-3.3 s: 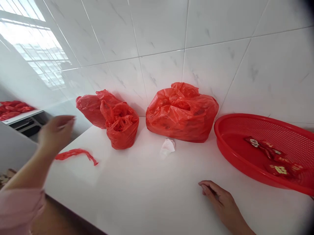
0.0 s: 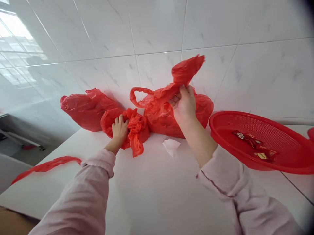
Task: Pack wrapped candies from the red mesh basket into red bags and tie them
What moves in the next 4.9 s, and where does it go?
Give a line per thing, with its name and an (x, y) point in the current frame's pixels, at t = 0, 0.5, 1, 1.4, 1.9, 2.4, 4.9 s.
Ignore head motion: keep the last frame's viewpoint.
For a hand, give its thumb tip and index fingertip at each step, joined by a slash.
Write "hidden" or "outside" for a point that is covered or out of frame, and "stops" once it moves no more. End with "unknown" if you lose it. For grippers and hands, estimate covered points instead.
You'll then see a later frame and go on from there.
red bag stuffed with crumpled red bags: (128, 129) (133, 123) stops
red plastic bag with handles: (169, 88) (199, 148) (243, 152) (237, 176) (221, 171) (203, 181) outside
left hand: (130, 124)/(130, 121) (127, 117)/(128, 115) (229, 195)/(220, 168) (183, 166)/(176, 179) (203, 181)/(200, 193) (221, 216)/(225, 229) outside
right hand: (179, 84)/(179, 88) (205, 130)/(201, 133) (252, 143)/(248, 140) (275, 158)/(271, 152) (248, 190)/(244, 188) (212, 185)/(205, 181) unknown

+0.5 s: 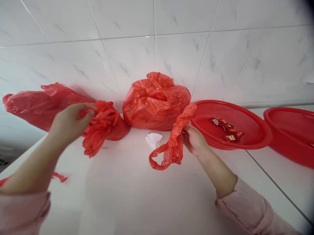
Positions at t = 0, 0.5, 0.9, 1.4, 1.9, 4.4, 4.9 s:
red plastic bag with handles: (175, 140) (213, 139) (208, 161) (193, 160) (178, 172) outside (204, 174)
left hand: (95, 115)/(98, 113) (201, 180)/(194, 156) (159, 160)/(153, 174) (178, 172)/(176, 183) (191, 203)/(193, 214) outside (177, 170)/(186, 158)
right hand: (180, 122)/(178, 125) (219, 130)/(217, 127) (238, 141)/(236, 136) (214, 174)/(211, 173) (188, 173)/(182, 170) unknown

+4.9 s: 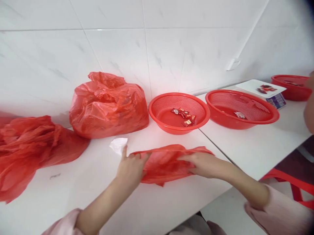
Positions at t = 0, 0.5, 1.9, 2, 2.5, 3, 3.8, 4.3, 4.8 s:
red plastic bag with handles: (167, 164) (150, 167) (158, 166) (158, 166) (156, 165) (160, 170) (163, 169) (163, 171) (161, 171)
large red candy with gold label: (187, 123) (187, 123) (187, 123) (187, 123) (171, 127) (158, 172) stops
small red and gold candy: hidden hidden hidden hidden hidden hidden hidden (178, 115) (174, 137)
left hand: (142, 171)/(150, 155) (128, 185)/(138, 168) (140, 178)/(144, 163) (136, 175)/(138, 166) (137, 165)/(138, 158) (137, 165)/(138, 154) stops
right hand: (192, 168)/(180, 161) (162, 170)/(155, 162) (186, 121)/(180, 119) (188, 125)/(183, 122) (166, 118)/(165, 127) (166, 120)/(160, 120) (185, 123)/(185, 121) (176, 121)/(175, 119) unknown

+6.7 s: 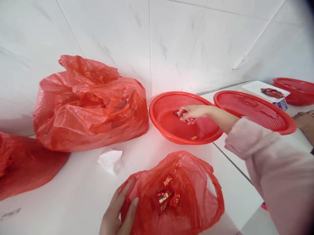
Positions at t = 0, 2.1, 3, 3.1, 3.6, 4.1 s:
red plastic bag with handles: (172, 196) (173, 196) (172, 212) (173, 213) (173, 208) (171, 208)
dark red and silver candy: (190, 120) (178, 183) stops
dark red candy with white emblem: (179, 114) (179, 114) (161, 173) (162, 173) (160, 192) (160, 192)
left hand: (136, 197)/(134, 179) (135, 195)/(130, 177) (138, 201)/(130, 176) (137, 202)/(129, 177) (134, 207)/(129, 178) (133, 204)/(128, 177)
right hand: (181, 122)/(180, 119) (179, 122)/(176, 117) (169, 181)/(160, 186) (170, 182)/(161, 186) (181, 134)/(175, 128) (180, 136)/(169, 127)

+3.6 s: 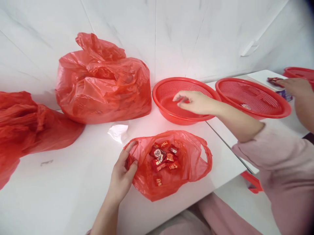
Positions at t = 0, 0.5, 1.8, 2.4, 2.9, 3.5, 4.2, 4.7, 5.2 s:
red plastic bag with handles: (168, 163) (167, 164) (167, 169) (168, 189) (159, 166) (143, 181) (153, 176) (149, 158) (151, 161)
left hand: (138, 159)/(134, 142) (137, 158)/(133, 142) (135, 179)/(122, 169) (70, 164)/(83, 165) (146, 131)/(148, 87) (140, 110)/(151, 132) (135, 142)/(149, 138) (105, 160)/(115, 157) (133, 145)/(140, 142)
right hand: (179, 110)/(174, 106) (178, 115)/(170, 108) (207, 157)/(202, 144) (232, 105)/(233, 77) unknown

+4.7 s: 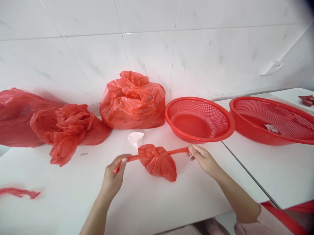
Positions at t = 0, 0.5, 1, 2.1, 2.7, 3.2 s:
red plastic bag with handles: (158, 162) (160, 166) (163, 177) (165, 171) (165, 189) (168, 176)
left hand: (127, 157)/(132, 156) (147, 149)/(153, 148) (160, 159)/(165, 162) (133, 171)/(128, 190) (167, 167)/(166, 177) (161, 164)/(168, 165)
right hand: (190, 146)/(190, 154) (171, 148)/(167, 151) (167, 157)/(166, 162) (185, 146)/(191, 157) (154, 153)/(153, 154) (176, 168)/(177, 167)

